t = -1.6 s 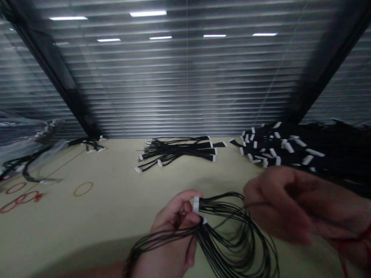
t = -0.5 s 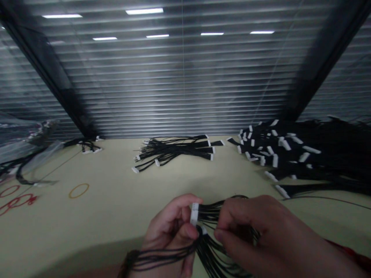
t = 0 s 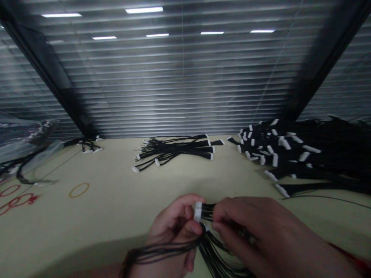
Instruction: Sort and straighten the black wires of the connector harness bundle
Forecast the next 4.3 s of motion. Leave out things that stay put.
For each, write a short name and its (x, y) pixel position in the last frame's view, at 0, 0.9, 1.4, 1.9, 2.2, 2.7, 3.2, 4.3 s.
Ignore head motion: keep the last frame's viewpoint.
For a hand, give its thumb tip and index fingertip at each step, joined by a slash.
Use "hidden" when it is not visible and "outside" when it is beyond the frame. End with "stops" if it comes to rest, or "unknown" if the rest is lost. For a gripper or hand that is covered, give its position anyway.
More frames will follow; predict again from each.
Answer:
black wire harness with white connectors: (205, 234) (198, 215) (196, 216) (196, 219) (198, 229) (200, 231) (201, 234) (200, 221)
left hand: (199, 214)/(202, 203) (192, 197)/(192, 191) (195, 197)/(192, 191) (187, 200)/(189, 192) (190, 214)/(196, 201) (192, 215)/(197, 200) (194, 222)/(199, 202) (192, 201)/(193, 199)
right hand: (223, 220)/(223, 233) (218, 239)/(215, 254) unknown

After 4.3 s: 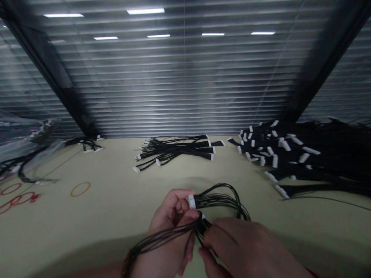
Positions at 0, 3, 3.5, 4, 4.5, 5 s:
black wire harness with white connectors: (201, 221) (193, 211) (194, 214) (195, 223) (199, 230) (199, 233)
left hand: (193, 201)/(194, 199) (191, 197)/(189, 189) (192, 197)/(188, 188) (184, 208)/(189, 193) (189, 214)/(195, 196) (191, 215)/(196, 197)

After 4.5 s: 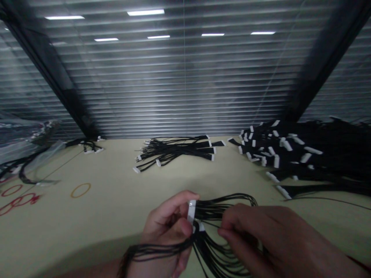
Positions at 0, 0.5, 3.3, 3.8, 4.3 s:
black wire harness with white connectors: (200, 232) (200, 235) (212, 256) (216, 264) (219, 261)
left hand: (190, 216)/(196, 197) (193, 218)/(197, 199) (214, 250)/(213, 219) (222, 270)/(221, 228) (224, 267)/(222, 226)

